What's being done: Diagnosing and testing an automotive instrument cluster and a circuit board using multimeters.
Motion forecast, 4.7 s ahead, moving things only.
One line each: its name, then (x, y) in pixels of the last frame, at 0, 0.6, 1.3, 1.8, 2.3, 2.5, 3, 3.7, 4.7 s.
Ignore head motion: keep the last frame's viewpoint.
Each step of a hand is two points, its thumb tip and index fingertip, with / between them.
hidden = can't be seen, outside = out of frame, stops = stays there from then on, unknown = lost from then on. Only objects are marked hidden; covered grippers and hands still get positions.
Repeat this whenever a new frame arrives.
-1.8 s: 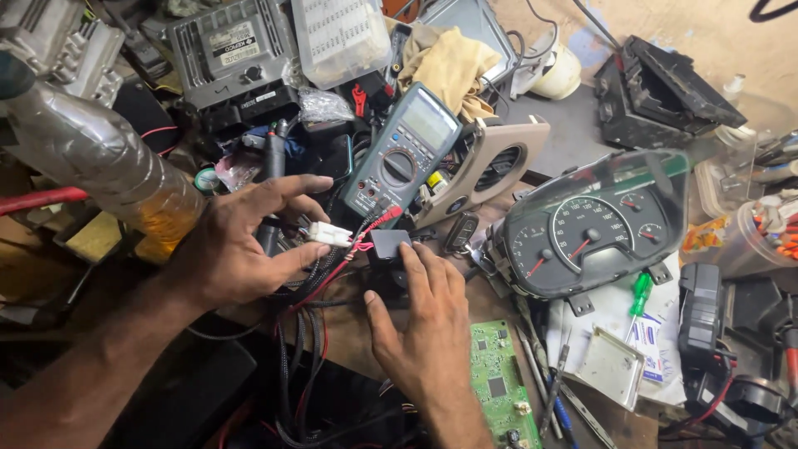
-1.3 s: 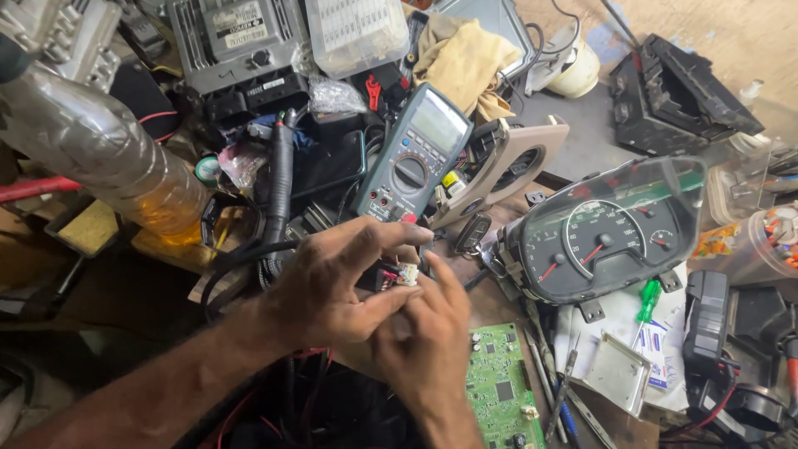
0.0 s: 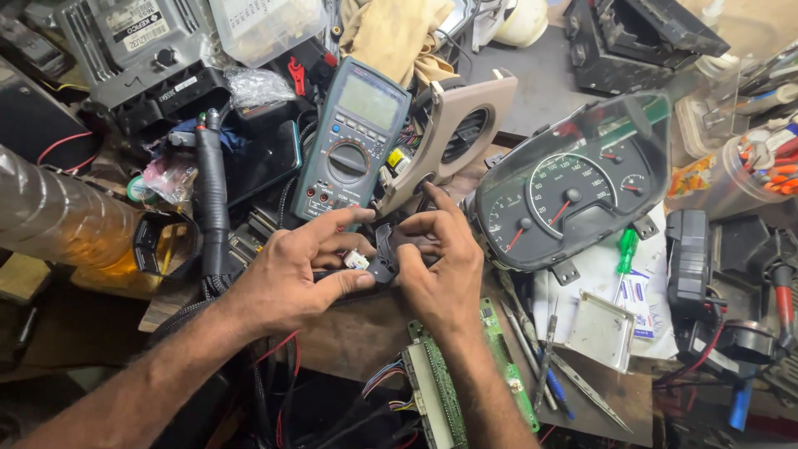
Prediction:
white connector wired to small black module: (357, 261) (359, 257) (359, 259) (359, 258) (358, 256) (357, 256) (356, 255) (357, 255) (302, 224)
left hand: (367, 281)/(369, 213) (371, 280)/(368, 202) (361, 281)/(366, 198) (361, 279)/(365, 200) (358, 278)/(368, 204) (359, 275)/(369, 200) (358, 274)/(369, 200) (359, 276)/(365, 201) (279, 227)/(287, 177)
right hand: (411, 245)/(407, 226) (404, 247)/(405, 235) (376, 276)/(404, 255) (377, 277)/(404, 255) (373, 276)/(406, 253) (374, 275)/(408, 250) (374, 279)/(403, 251) (374, 277)/(398, 249) (559, 382)/(574, 382)

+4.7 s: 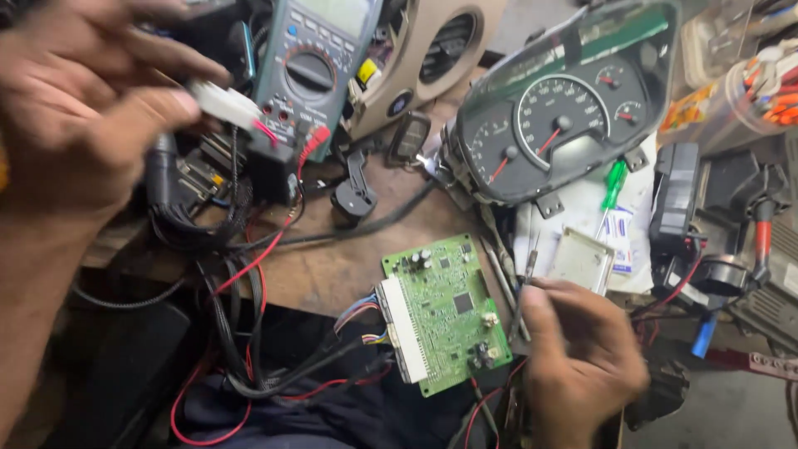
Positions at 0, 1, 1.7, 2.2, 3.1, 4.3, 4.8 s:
green circuit board: (445, 312) (445, 312) (445, 312) (445, 312) (440, 284) (433, 277) (445, 283)
white connector wired to small black module: (227, 105) (212, 95) (205, 91) stops
left hand: (197, 107)/(199, 35) (211, 126)/(204, 96) (410, 361)/(420, 287) (409, 358)/(419, 285) (394, 353)/(403, 293) stops
right hand: (526, 293)/(541, 292) (581, 325)/(595, 331) (579, 323)/(592, 329) (576, 320)/(590, 328) (394, 374)/(458, 288) (394, 321)/(442, 264) (452, 303)/(483, 262)

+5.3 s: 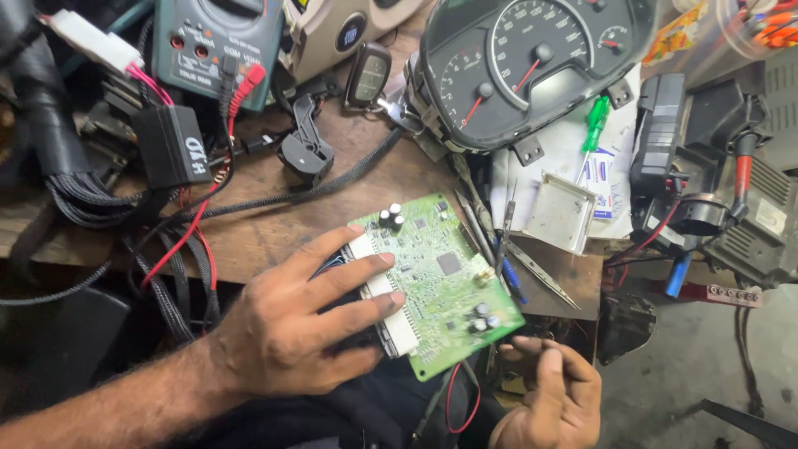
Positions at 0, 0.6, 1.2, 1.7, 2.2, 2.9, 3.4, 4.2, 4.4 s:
green circuit board: (435, 282) (441, 243) (435, 240) (420, 249) (415, 291) (407, 289) stops
grey plug with blue and red wires: (348, 254) hidden hidden hidden hidden (329, 280) stops
left hand: (373, 344)/(390, 294) (360, 259)/(385, 223) (358, 263)/(387, 215) (354, 268)/(376, 203) (339, 353)/(387, 333) (297, 134)/(255, 7) (290, 14)/outside (304, 17)/outside (303, 20)/outside
right hand: (552, 356)/(551, 347) (531, 262)/(437, 266) (570, 208)/(428, 245) (550, 178)/(426, 219) (498, 324)/(460, 313) (339, 203)/(357, 187) (289, 123)/(299, 93) (263, 130)/(296, 97) (264, 135)/(293, 100)

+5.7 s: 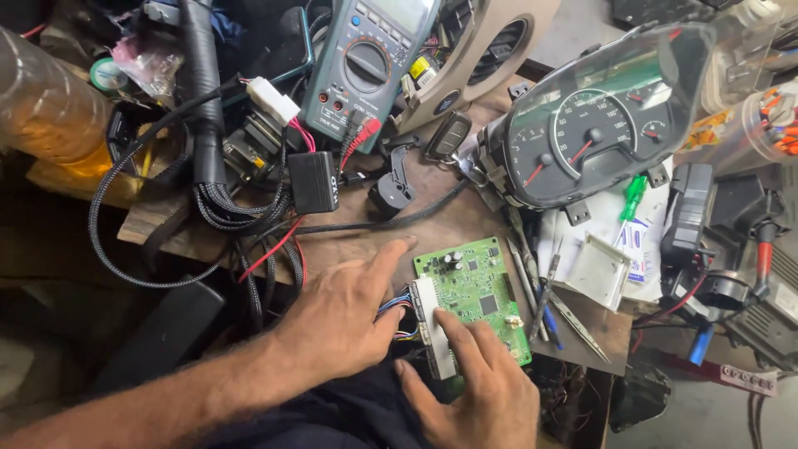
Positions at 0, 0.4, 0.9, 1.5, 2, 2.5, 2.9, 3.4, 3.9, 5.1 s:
green circuit board: (471, 303) (475, 309) (467, 305) (467, 389) (489, 405) (493, 417) (490, 426) (495, 431) outside (539, 441)
grey plug with blue and red wires: (414, 299) (421, 301) (412, 305) (415, 385) (431, 391) (447, 384) (447, 394) (453, 404) (480, 333) hidden
small white plug with yellow wires: (423, 333) (423, 333) (423, 333) (423, 333) (423, 333) (423, 333) (423, 333) (423, 333) (423, 333) (467, 419)
left hand: (400, 311)/(405, 240) (423, 312)/(405, 239) (415, 324)/(410, 242) (413, 403)/(435, 291) (428, 416)/(456, 321) (445, 408)/(467, 328) (446, 418)/(465, 343) (447, 417)/(468, 343) (448, 367)/(479, 294) outside/(490, 435)
right hand: (407, 368)/(440, 307) (434, 377)/(449, 316) (440, 360)/(447, 319) (433, 374)/(424, 347) (447, 387)/(450, 360) (465, 406)/(468, 356) (462, 420)/(466, 368) (475, 426)/(477, 374) outside/(524, 389) outside/(541, 368)

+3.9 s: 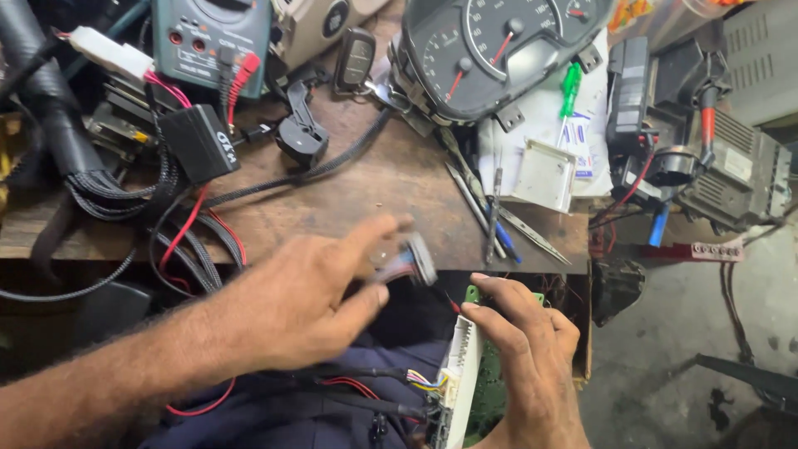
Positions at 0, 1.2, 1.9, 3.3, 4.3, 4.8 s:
green circuit board: (486, 368) (481, 353) (483, 339) (587, 320) (409, 220) (409, 220)
car instrument cluster: (511, 31) (511, 31) (511, 31) (511, 31) outside outside
small white plug with yellow wires: (444, 383) (437, 347) (418, 349) (367, 319) stops
grey plug with black and red wires: (436, 418) (436, 418) (436, 418) (358, 362) (177, 385) (158, 382)
black car key fob: (354, 61) (354, 61) (354, 61) (354, 61) (341, 24) (346, 7)
left hand: (387, 301)/(411, 218) (433, 374)/(436, 359) (406, 386)/(427, 306) (354, 391)/(388, 252) (191, 384)/(189, 319) (150, 372)/(158, 336)
right hand: (420, 428)/(471, 305) (426, 418)/(474, 278) (442, 394)/(486, 277) (511, 345)/(615, 244) (286, 175)/(297, 93) (295, 157)/(300, 88)

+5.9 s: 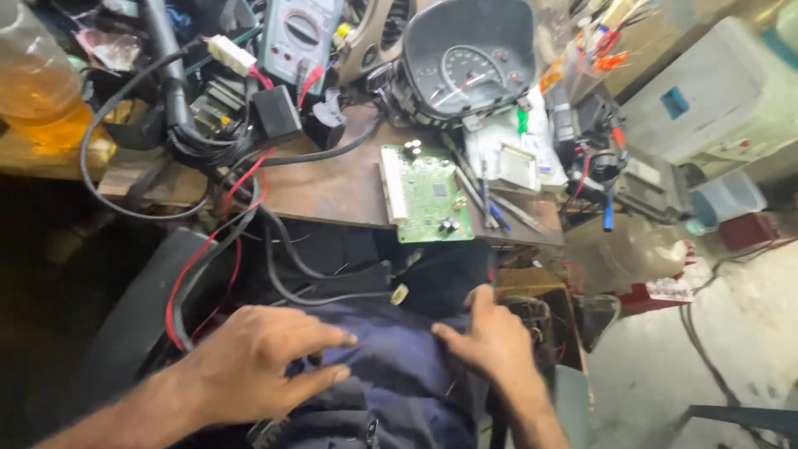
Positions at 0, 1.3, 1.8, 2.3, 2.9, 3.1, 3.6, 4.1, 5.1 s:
small black multimeter: (561, 122) (561, 122) (612, 60) (628, 50) (466, 84) (427, 80) (429, 74) (425, 90) (440, 93)
left hand: (341, 377)/(346, 342) outside unknown
right hand: (437, 328)/(477, 302) (585, 225)/(593, 223) (594, 73)/(634, 68) (617, 65)/(644, 61) (446, 102)/(511, 40) (446, 103)/(459, 78) (429, 98)/(440, 87) (486, 89)/(496, 76) (435, 114)/(449, 85)

